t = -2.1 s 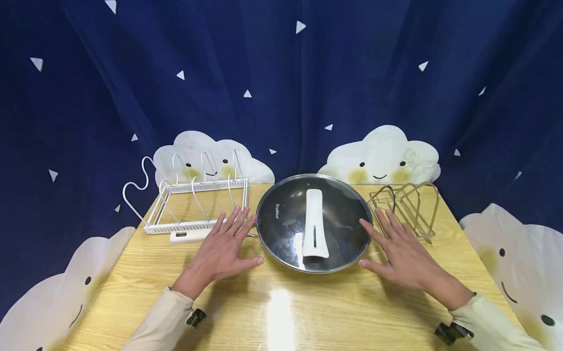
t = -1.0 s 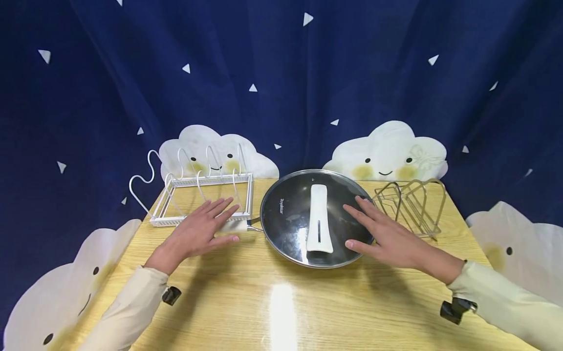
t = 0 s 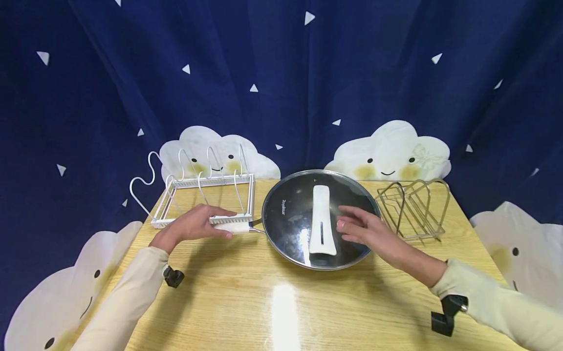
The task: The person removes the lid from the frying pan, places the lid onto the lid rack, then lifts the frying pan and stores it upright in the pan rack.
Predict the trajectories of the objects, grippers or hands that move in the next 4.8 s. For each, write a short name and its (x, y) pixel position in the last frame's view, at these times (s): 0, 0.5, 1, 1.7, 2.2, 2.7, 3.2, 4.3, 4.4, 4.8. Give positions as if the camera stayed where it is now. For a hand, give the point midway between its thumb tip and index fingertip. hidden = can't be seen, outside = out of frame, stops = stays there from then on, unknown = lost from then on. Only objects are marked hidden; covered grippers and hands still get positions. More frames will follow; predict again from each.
glass lid with white handle: (321, 218) (321, 218) (321, 218) (321, 219) (321, 220) (322, 220) (321, 219) (337, 200) (339, 198) (354, 189)
left hand: (237, 225) (235, 230) (235, 230) (235, 230) (235, 230) (235, 230) (235, 230) (236, 218) (238, 216) (249, 212)
right hand: (342, 215) (334, 219) (322, 224) (312, 228) (313, 226) (314, 226) (314, 227) (329, 213) (332, 212) (344, 209)

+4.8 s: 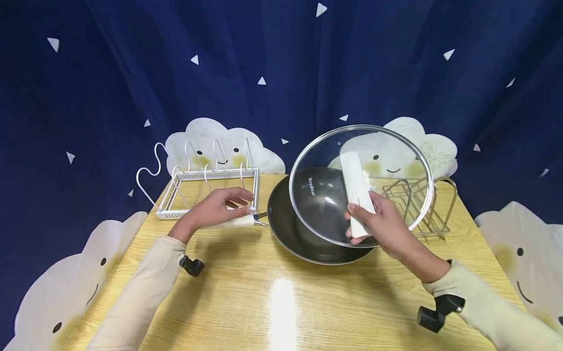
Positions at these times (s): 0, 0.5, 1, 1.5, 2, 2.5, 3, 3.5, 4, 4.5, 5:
glass lid with white handle: (362, 185) (382, 174) (415, 156) (459, 135) (491, 132) (519, 133) (519, 143) (506, 158) (488, 163) (479, 168) (472, 169)
left hand: (255, 205) (283, 195) (305, 179) (329, 174) (355, 173) (375, 173) (392, 177) (404, 182) stops
right hand: (351, 205) (369, 198) (395, 187) (428, 172) (457, 171) (481, 173) (480, 182) (473, 193) (458, 199) (455, 200) (450, 200)

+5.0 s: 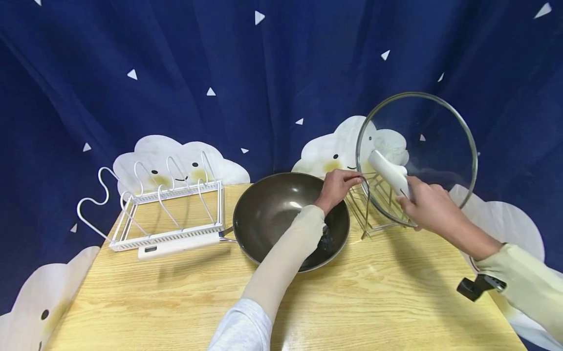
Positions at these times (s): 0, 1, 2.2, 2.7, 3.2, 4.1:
glass lid with white handle: (416, 160) (410, 164) (401, 166) (401, 165) (393, 166) (385, 168)
right hand: (401, 191) (398, 196) (391, 197) (391, 197) (383, 199) (378, 203)

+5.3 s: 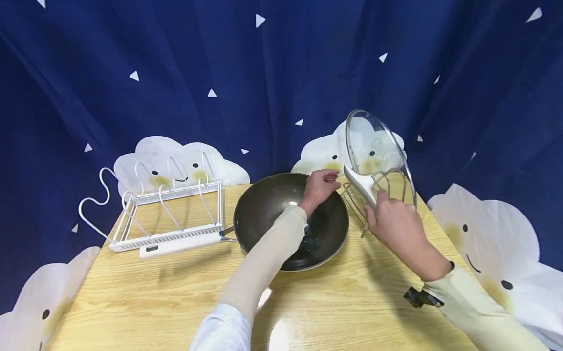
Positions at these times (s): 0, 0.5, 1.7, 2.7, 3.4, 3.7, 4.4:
left hand: (341, 178) (325, 177) (234, 209) (194, 235) (191, 240) (191, 242) (192, 245)
right hand: (376, 206) (367, 193) (331, 207) (341, 206) (348, 206) (347, 204) (343, 198)

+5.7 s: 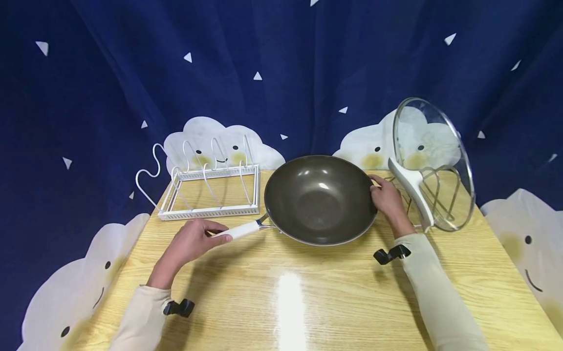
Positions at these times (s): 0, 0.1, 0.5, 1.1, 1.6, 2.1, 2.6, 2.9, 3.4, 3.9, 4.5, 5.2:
left hand: (233, 236) (234, 237) (236, 239) (242, 246) (246, 252) (254, 260) (264, 265) (271, 268) (284, 275) (300, 279) (312, 282) (310, 278)
right hand: (373, 179) (372, 178) (370, 174) (364, 170) (361, 168) (357, 165) (353, 163) (350, 162) (343, 158) (335, 154) stops

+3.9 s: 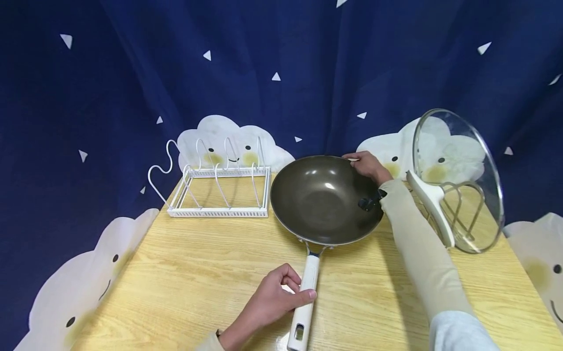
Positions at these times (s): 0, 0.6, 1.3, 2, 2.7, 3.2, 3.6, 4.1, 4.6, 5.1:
left hand: (308, 290) (320, 294) (318, 290) (331, 318) (331, 318) (333, 319) (333, 320) (332, 319) (332, 319) (334, 323)
right hand: (350, 160) (345, 158) (347, 159) (338, 219) (336, 261) (321, 248) (318, 245) (317, 250) (315, 252) (313, 254)

